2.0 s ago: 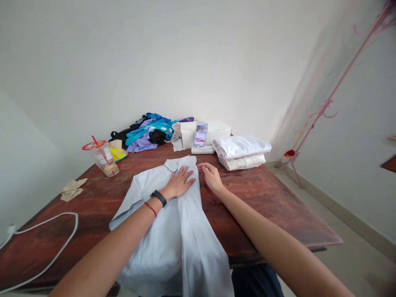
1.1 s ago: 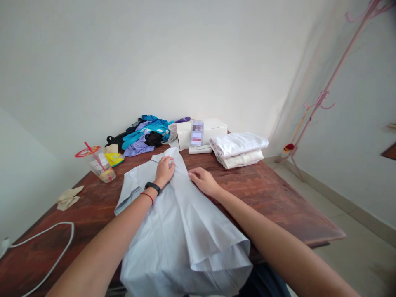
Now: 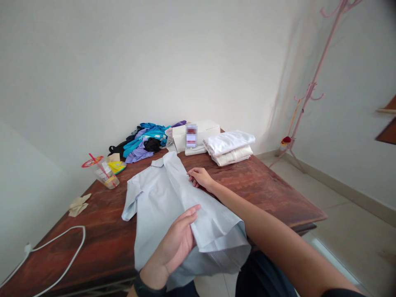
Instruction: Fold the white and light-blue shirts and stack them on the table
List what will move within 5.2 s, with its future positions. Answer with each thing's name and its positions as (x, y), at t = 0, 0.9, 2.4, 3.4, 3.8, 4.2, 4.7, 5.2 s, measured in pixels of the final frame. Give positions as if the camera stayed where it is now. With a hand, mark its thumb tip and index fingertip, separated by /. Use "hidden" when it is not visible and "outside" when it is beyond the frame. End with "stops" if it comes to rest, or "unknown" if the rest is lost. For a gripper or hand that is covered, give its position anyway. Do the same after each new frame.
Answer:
light-blue collared shirt: (173, 206) (176, 207) (179, 216) (177, 209) (177, 208) (182, 208) stops
left hand: (197, 213)/(202, 203) (209, 216)/(220, 205) (179, 169)/(176, 164) (181, 157)/(176, 153) (182, 157)/(176, 153) (181, 155)/(176, 152) stops
right hand: (189, 173)/(188, 175) (189, 171)/(188, 173) (179, 198)/(175, 186) (186, 218)/(177, 199) (185, 209)/(176, 197) (175, 189)/(169, 179) (201, 234)/(184, 212) (230, 256)/(211, 236)

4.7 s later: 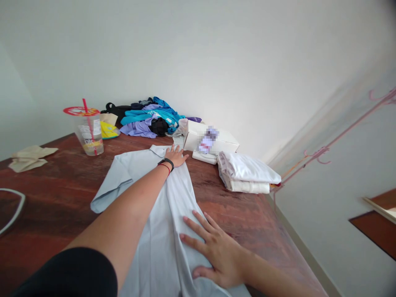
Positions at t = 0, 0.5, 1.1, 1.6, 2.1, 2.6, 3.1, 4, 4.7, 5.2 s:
light-blue collared shirt: (166, 221) (169, 221) (163, 226) (177, 229) (192, 232) (194, 216) (196, 225) (200, 223) (204, 221) (209, 234)
left hand: (189, 155)/(183, 150) (186, 153)/(181, 149) (131, 243)/(155, 218) (99, 199)/(127, 194) (101, 193)/(112, 190) (157, 171)/(154, 166) (125, 217)/(152, 208) (146, 212)/(156, 208) (132, 188)/(145, 188) (134, 185)/(138, 188)
right hand: (195, 280)/(181, 235) outside/(207, 287) outside/(216, 292) outside/(237, 272) (258, 263)/(251, 262) outside outside outside/(179, 289) outside outside

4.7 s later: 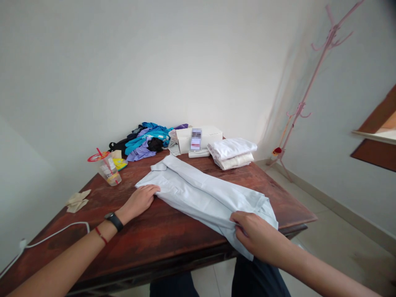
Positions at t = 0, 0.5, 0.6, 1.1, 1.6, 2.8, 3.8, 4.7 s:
light-blue collared shirt: (205, 196) (209, 201) (210, 201) (208, 200) (207, 199) (205, 197) (206, 204) (190, 213)
left hand: (151, 195)/(160, 192) (151, 191)/(155, 193) (155, 187)/(156, 190) (164, 176)/(158, 177) (181, 191)/(181, 180) (172, 180)/(171, 171) (235, 252)/(243, 221) (187, 242)/(201, 230)
right hand: (240, 229)/(235, 234) (261, 225)/(258, 227) (262, 220)/(260, 223) (261, 216)/(260, 212) (264, 219)/(263, 214) (270, 238)/(245, 220) (268, 240)/(251, 219) (233, 209)/(233, 217)

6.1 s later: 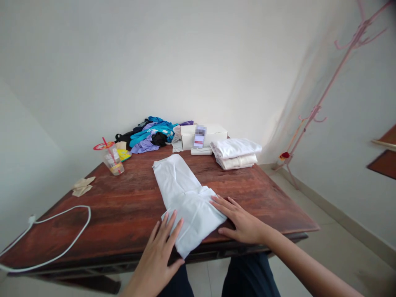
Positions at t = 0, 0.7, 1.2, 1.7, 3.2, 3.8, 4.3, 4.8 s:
light-blue collared shirt: (186, 202) (194, 230) (187, 215) (187, 204) (187, 196) (197, 247) (195, 211) (190, 187)
left hand: (174, 253)/(184, 221) (178, 294)/(190, 258) (162, 211)/(173, 210) (172, 211)/(159, 191) (180, 219)/(186, 200) (164, 258)/(187, 241) (176, 228)/(181, 215) (173, 196)/(170, 198)
right hand: (222, 234)/(211, 203) (233, 250)/(217, 230) (213, 210)/(209, 218) (208, 187)/(208, 196) (202, 215)/(197, 193) (234, 255)/(208, 240) (215, 216)/(214, 220) (204, 181)/(207, 173)

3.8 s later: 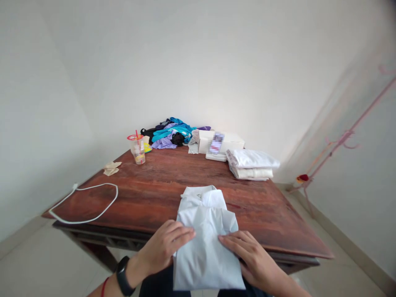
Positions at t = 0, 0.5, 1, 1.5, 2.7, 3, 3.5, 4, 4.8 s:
light-blue collared shirt: (206, 239) (209, 207) (205, 186) stops
left hand: (176, 241)/(198, 231) (191, 217)/(195, 208) (189, 190)/(185, 192) (200, 184)/(201, 173) (204, 188)/(208, 180) (206, 188)/(209, 181) (207, 188)/(210, 182) (207, 188)/(210, 182) (202, 203)/(219, 188)
right hand: (240, 257)/(218, 236) (227, 215)/(225, 220) (220, 182)/(222, 177) (218, 186)/(220, 175) (208, 189)/(208, 181) (210, 189)/(209, 184) (210, 190)/(209, 185) (211, 189)/(210, 187) (223, 172)/(220, 176)

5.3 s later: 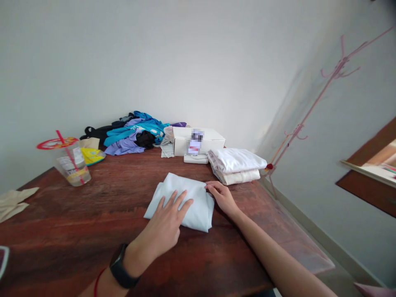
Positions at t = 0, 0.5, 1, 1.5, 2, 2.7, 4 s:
light-blue collared shirt: (183, 202) (184, 193) (185, 190) (189, 177) (192, 200) (195, 203) (198, 232)
left hand: (170, 225)/(193, 201) (171, 212)/(186, 192) (169, 203)/(186, 188) (177, 189)/(180, 179) (183, 190)/(186, 189) (176, 192)/(183, 172) (200, 222)/(197, 198)
right hand: (209, 185)/(205, 188) (210, 186)/(206, 188) (210, 186)/(206, 188) (222, 178)/(211, 176) (216, 192)/(201, 191) (209, 195)/(197, 192) (231, 174)/(209, 193)

